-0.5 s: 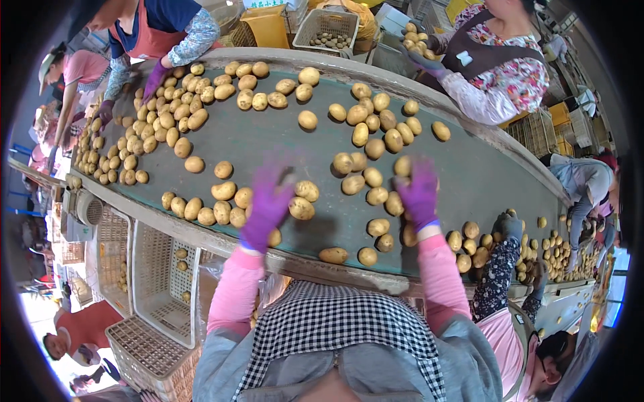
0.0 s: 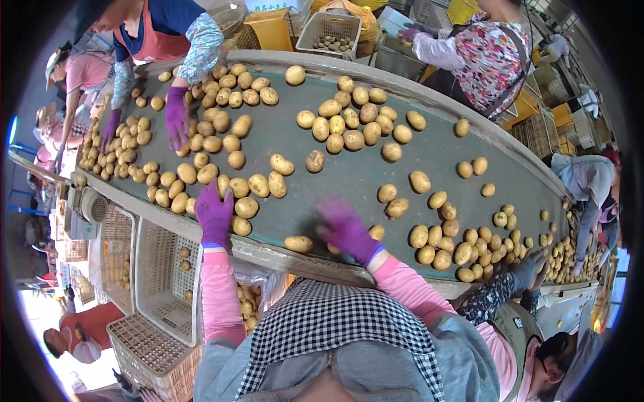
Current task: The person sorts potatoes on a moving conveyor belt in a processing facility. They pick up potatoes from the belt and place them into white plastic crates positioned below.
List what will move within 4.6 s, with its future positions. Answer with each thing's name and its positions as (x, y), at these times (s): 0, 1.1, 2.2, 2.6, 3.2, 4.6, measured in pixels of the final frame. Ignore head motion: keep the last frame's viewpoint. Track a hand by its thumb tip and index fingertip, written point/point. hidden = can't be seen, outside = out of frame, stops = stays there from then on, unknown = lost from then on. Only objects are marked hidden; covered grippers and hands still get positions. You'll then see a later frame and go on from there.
oblong yellow potato: hidden hidden (256, 180) (194, 307) hidden hidden
left hand: (230, 191)/(215, 180) (332, 235)/(320, 219) (343, 226)/(321, 209) (334, 223)/(324, 207) (291, 204)/(268, 194) (410, 247)/(402, 220)
right hand: (322, 226)/(319, 201) (364, 147)/(363, 121) (270, 178)/(243, 169) (206, 258)/(171, 242) (339, 180)/(340, 169) (453, 192)/(460, 175)

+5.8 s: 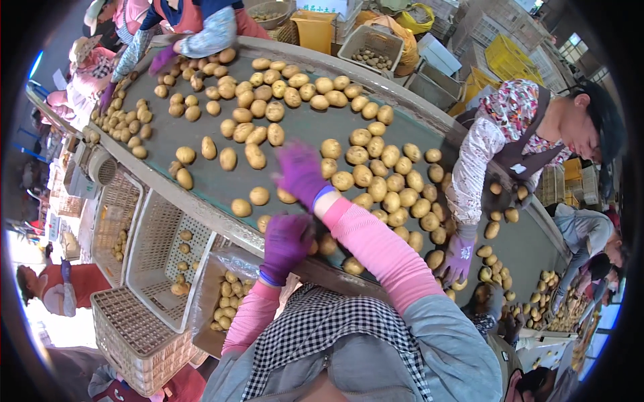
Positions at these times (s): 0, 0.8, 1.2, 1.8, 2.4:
bunch of yellow potatoes: hidden hidden (356, 159) (343, 183) (384, 251)
left hand: (315, 228)/(308, 215) (345, 243)/(340, 239) (312, 169)/(307, 156) (332, 168)/(327, 149) (376, 210)/(386, 206)
right hand: (273, 184)/(276, 167) (429, 259)/(433, 257) (415, 190)/(421, 179) (356, 208)/(352, 182) (396, 236)/(391, 213)

